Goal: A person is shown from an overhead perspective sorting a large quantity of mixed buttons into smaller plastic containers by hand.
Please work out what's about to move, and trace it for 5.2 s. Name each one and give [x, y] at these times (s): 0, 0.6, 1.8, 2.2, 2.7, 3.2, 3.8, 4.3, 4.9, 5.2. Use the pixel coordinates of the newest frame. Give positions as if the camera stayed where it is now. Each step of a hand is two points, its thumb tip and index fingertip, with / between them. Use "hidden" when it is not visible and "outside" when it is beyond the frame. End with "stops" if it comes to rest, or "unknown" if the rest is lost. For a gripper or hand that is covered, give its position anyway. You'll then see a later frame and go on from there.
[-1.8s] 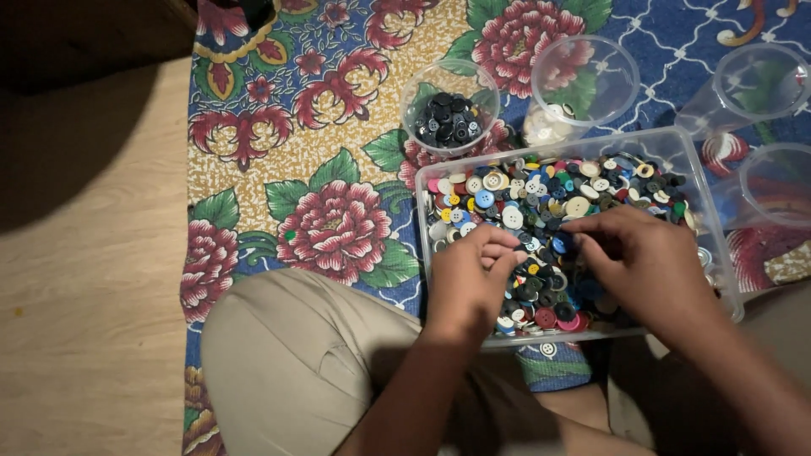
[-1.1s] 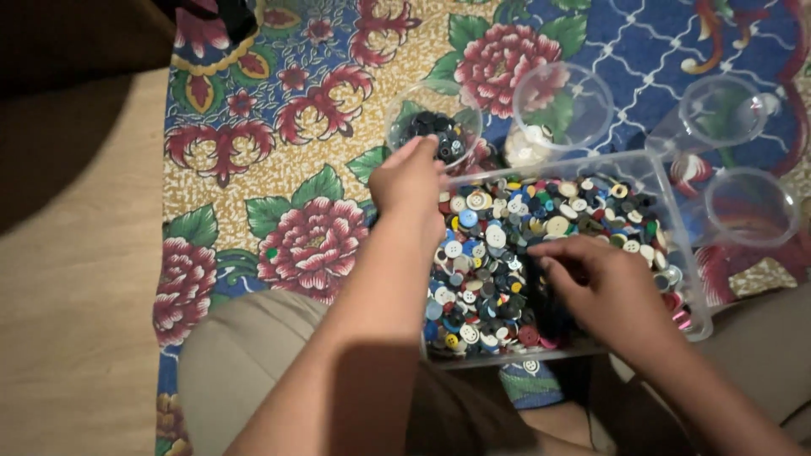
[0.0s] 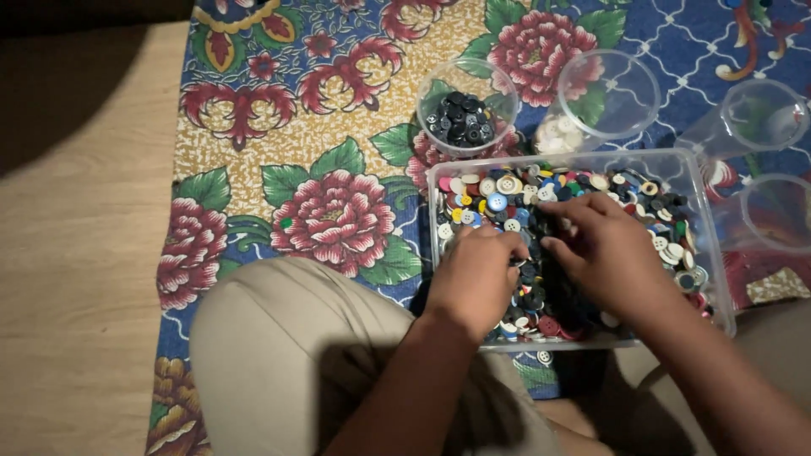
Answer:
large cream button: hidden hidden [588, 230] [615, 239] [618, 240] [593, 232] [577, 220] stops
off-white button: hidden hidden hidden hidden hidden hidden [561, 226] [586, 242] [602, 237] [636, 219]
left hand: [507, 275]/[520, 258] [512, 277]/[519, 252] [505, 264]/[510, 237] [504, 262]/[513, 241] [509, 240]/[540, 199] [526, 225]/[529, 213] [562, 229]/[553, 225] [580, 246]/[576, 242] [579, 258]/[584, 237] [541, 249]/[538, 206]
right hand: [555, 248]/[545, 210] [619, 244]/[591, 229] [584, 241]/[591, 225] [601, 249]/[619, 243] [602, 244]/[605, 235] [607, 247]/[603, 236] [595, 263]/[593, 240] [587, 255]/[575, 235] [623, 244]/[603, 230] [661, 234]/[641, 213]

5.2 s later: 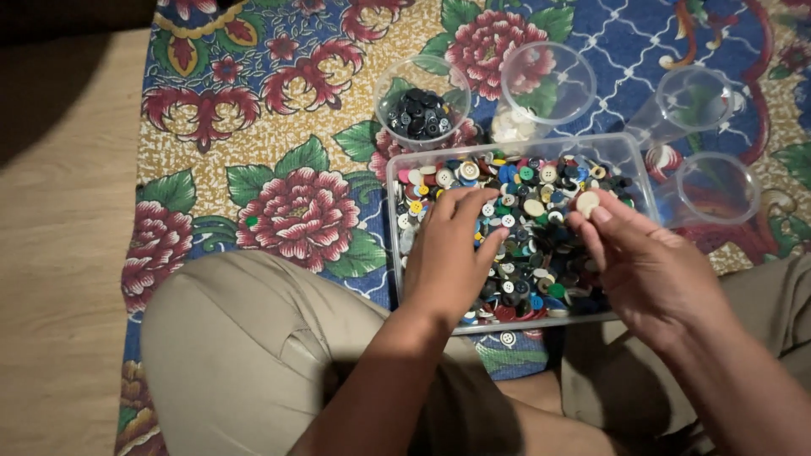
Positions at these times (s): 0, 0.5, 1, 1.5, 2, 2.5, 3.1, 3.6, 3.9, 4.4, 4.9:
small white button: hidden hidden hidden hidden hidden hidden hidden [551, 201] [558, 201] [551, 202] [560, 153]
left hand: [499, 234]/[494, 193] [489, 251]/[497, 233] [485, 247]/[487, 228] [480, 219]/[485, 206] [489, 193]/[488, 187] [493, 191]/[485, 189] [489, 213]/[491, 203] [491, 217]/[493, 219] [495, 213]/[491, 222] [457, 177]/[467, 174] [445, 127]/[428, 119]
right hand: [608, 215]/[592, 197] [593, 199]/[579, 199] [619, 94]/[602, 96] [516, 224]/[506, 206] [523, 231]/[510, 219] [521, 216]/[515, 197] [525, 209]/[528, 202] [559, 199]/[544, 204] [569, 195]/[552, 198] [565, 200]/[546, 195] [579, 160]/[560, 154]

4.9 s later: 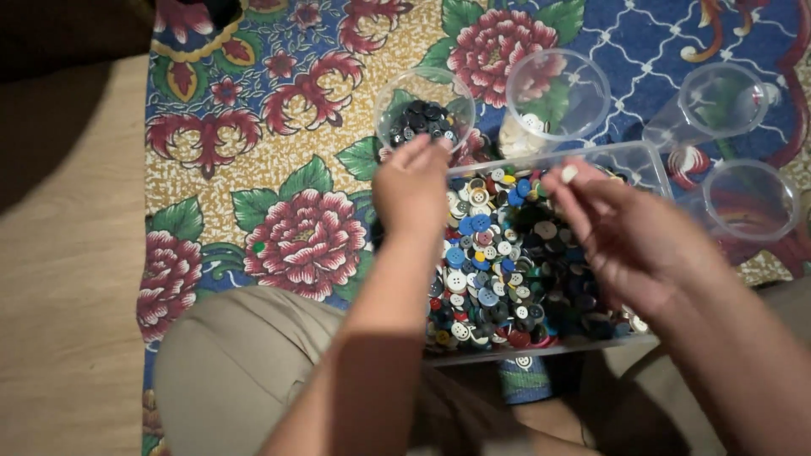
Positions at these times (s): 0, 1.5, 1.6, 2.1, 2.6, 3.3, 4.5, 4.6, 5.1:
left hand: [443, 150]/[425, 139] [490, 245]/[495, 223] [493, 246]/[494, 216] [529, 297]/[533, 269] [521, 291]/[521, 272] [520, 286]/[517, 271] [507, 242]/[509, 228] [478, 216]/[478, 208] [485, 191]/[476, 166]
right hand: [589, 182]/[569, 173] [535, 268]/[544, 219] [526, 277]/[522, 213] [620, 238]/[615, 212] [613, 231]/[620, 209] [619, 226]/[608, 214] [564, 253]/[562, 231] [588, 252]/[589, 231] [559, 247]/[558, 220]

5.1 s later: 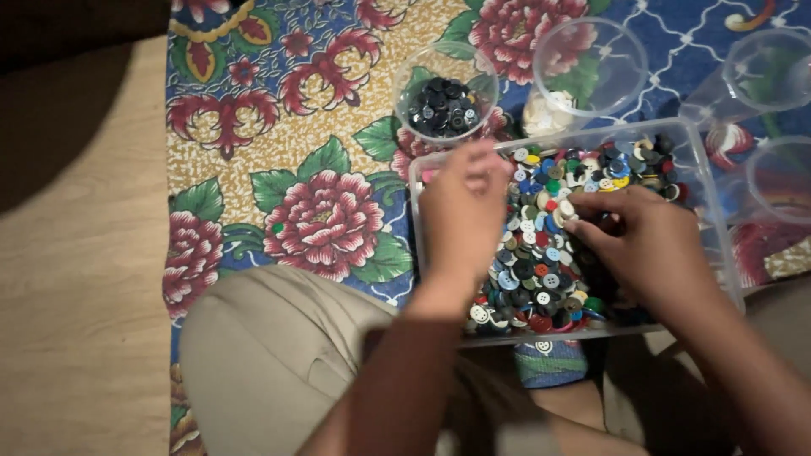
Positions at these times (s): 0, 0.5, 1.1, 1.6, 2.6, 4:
white round button: [566, 210] [591, 235] [614, 214] [625, 212] [605, 208] hidden
left hand: [502, 172]/[493, 146] [528, 246]/[528, 212] [534, 250]/[536, 225] [570, 241]/[564, 235] [560, 230]/[560, 226] [559, 281]/[542, 236]
right hand: [579, 230]/[579, 202] [596, 245]/[594, 227] [622, 222]/[626, 214] [632, 220]/[625, 210] [624, 214]/[607, 198] [663, 192]/[643, 176]

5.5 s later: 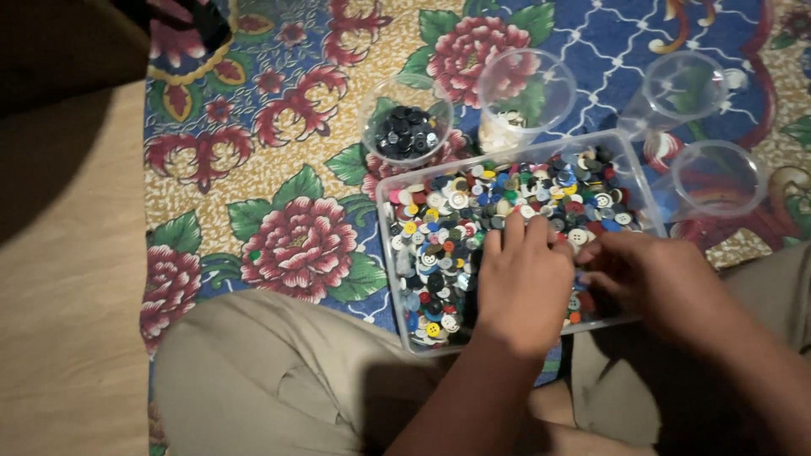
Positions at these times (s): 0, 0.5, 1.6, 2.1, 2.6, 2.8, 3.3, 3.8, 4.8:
blue button: hidden hidden hidden hidden hidden hidden hidden [565, 234] [621, 213]
left hand: [552, 270]/[554, 261] [561, 252]/[562, 248] [497, 255]/[494, 240] [509, 280]/[504, 238] [489, 264]/[494, 254] [465, 259]/[479, 239] [478, 269]/[488, 234] [507, 236]/[504, 230] [485, 251]/[480, 229]
right hand: [602, 287]/[589, 264] [599, 264]/[583, 241] [759, 217]/[740, 200] [578, 248]/[573, 213] [506, 267]/[501, 241] [522, 269]/[519, 250] [618, 234]/[614, 210] [569, 246]/[561, 228] [641, 212]/[620, 188]

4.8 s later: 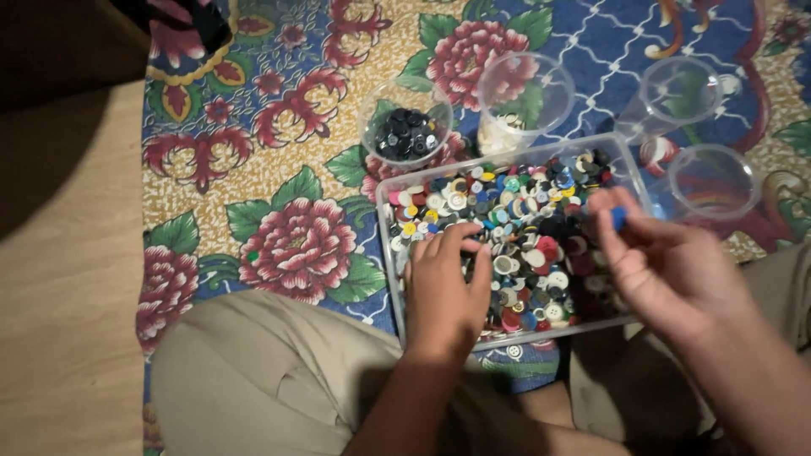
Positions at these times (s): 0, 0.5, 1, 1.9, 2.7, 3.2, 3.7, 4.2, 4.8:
left hand: [484, 255]/[479, 233] [486, 265]/[483, 237] [497, 268]/[492, 248] [465, 283]/[490, 243] [475, 280]/[486, 245] stops
right hand: [639, 216]/[618, 193] [799, 189]/[766, 183] [532, 295]/[530, 249] [563, 277]/[569, 267] [567, 311]/[559, 292] [562, 301]/[551, 289] [561, 285]/[553, 267] [596, 263]/[590, 253] [555, 295]/[550, 279]

